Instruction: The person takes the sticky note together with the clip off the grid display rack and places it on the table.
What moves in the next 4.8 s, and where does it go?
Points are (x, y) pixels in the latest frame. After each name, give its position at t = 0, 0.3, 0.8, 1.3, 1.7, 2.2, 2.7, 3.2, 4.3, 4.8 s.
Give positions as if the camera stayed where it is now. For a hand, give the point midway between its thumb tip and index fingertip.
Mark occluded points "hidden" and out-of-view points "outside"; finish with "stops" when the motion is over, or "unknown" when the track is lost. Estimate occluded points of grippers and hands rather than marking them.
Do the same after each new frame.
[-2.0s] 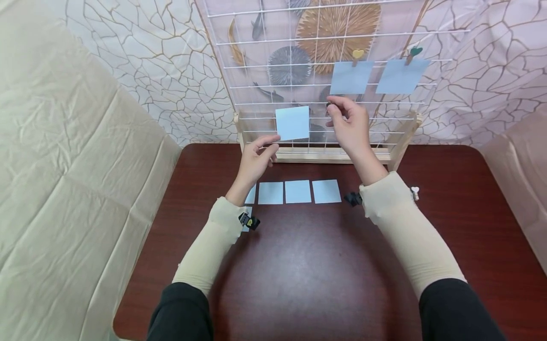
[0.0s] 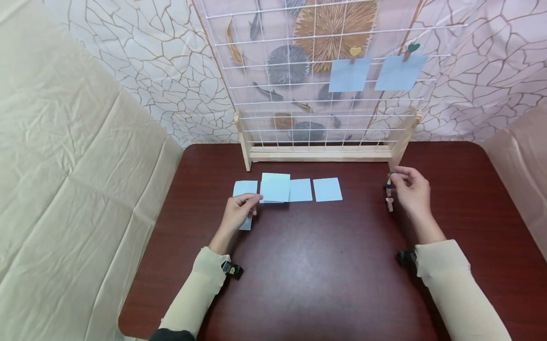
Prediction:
light blue sticky note: (275, 188) (273, 193) (270, 211) (271, 216) stops
dark green heart clip: (390, 176) (393, 183) (397, 191) (397, 201) stops
left hand: (267, 196) (264, 201) (263, 215) (264, 221) (266, 223) (267, 224) (266, 224) (272, 217) (299, 178) (307, 164)
right hand: (396, 171) (398, 178) (402, 188) (401, 195) (400, 196) (399, 197) (403, 199) (397, 191) (368, 156) (369, 137)

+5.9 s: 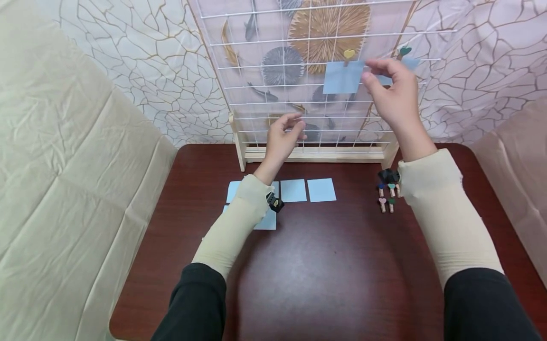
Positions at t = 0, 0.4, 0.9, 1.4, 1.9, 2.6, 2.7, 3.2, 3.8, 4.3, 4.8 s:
light blue sticky note: (344, 78) (344, 78) (344, 78) (344, 78) (343, 78) (343, 78) (342, 78) (342, 83) (339, 95) (334, 104) (327, 116)
yellow heart clip: (349, 56) (349, 56) (349, 56) (349, 56) (348, 56) (348, 57) (349, 56) (354, 55) (362, 65) (363, 78) (365, 92)
left hand: (308, 119) (314, 112) (323, 94) (328, 83) (331, 82) (330, 83) (330, 84) (330, 88) (327, 99) (322, 107) (317, 121)
right hand: (369, 70) (367, 59) (363, 54) (357, 53) (351, 50) (352, 51) (352, 51) (360, 51) (367, 59) (369, 72) (370, 84)

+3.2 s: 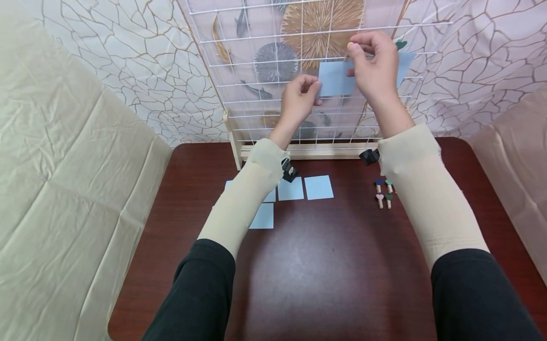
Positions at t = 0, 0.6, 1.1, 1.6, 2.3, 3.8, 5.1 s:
light blue sticky note: (337, 79) (334, 91) (329, 100) (323, 113) (313, 128) (299, 162) (293, 194)
yellow heart clip: (349, 50) (357, 60) (358, 73) (360, 88) (364, 101) (378, 152) (397, 186)
left hand: (325, 84) (322, 96) (317, 104) (312, 118) (304, 132) (292, 166) (286, 194)
right hand: (354, 46) (362, 54) (363, 67) (365, 80) (369, 97) (383, 148) (401, 181)

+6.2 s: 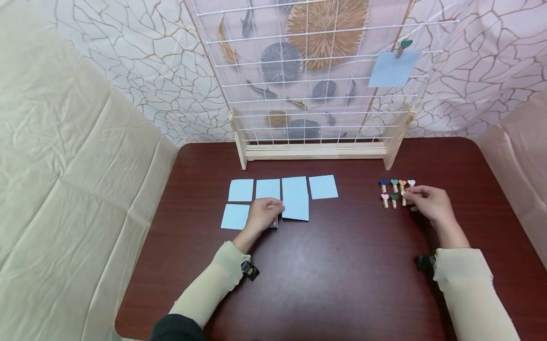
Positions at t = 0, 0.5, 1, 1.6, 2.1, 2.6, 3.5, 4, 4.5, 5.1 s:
left hand: (289, 204) (290, 207) (291, 212) (291, 212) (296, 209) (304, 187) (324, 141) (334, 128) (343, 115) (355, 103)
right hand: (408, 191) (407, 194) (407, 195) (407, 196) (407, 190) (407, 169) (414, 109) (414, 78) (424, 60) (422, 46)

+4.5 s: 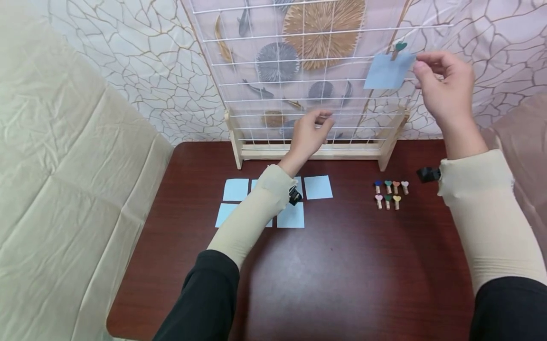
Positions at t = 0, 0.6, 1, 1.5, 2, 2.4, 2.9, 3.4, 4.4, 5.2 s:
light blue sticky note: (389, 71) (389, 71) (389, 71) (389, 71) (387, 73) (387, 73) (387, 75) (382, 78) (367, 98) (352, 113)
teal green heart clip: (398, 50) (398, 50) (398, 50) (397, 49) (396, 50) (396, 50) (397, 50) (402, 48) (415, 59) (408, 90)
left hand: (339, 116) (351, 104) (362, 95) (371, 80) (376, 75) (377, 78) (375, 78) (369, 83) (354, 104) (340, 117)
right hand: (419, 63) (417, 49) (413, 47) (405, 45) (402, 46) (402, 46) (403, 45) (407, 44) (422, 54) (414, 84)

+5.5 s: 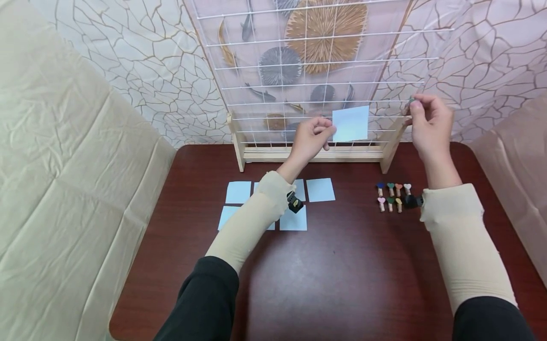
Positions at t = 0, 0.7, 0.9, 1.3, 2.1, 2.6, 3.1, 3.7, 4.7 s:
light blue sticky note: (350, 124) (342, 132) (340, 135) (336, 153) (329, 172) (327, 182) (327, 192) (324, 203) (326, 214)
teal green heart clip: (409, 104) (410, 124) (411, 130) (412, 147) (413, 170) (413, 180) (414, 189) (409, 197) (407, 205)
left hand: (339, 128) (332, 137) (330, 140) (327, 155) (321, 174) (320, 183) (320, 192) (318, 202) (321, 211)
right hand: (415, 100) (415, 119) (416, 125) (419, 141) (417, 164) (418, 173) (420, 182) (415, 192) (411, 197)

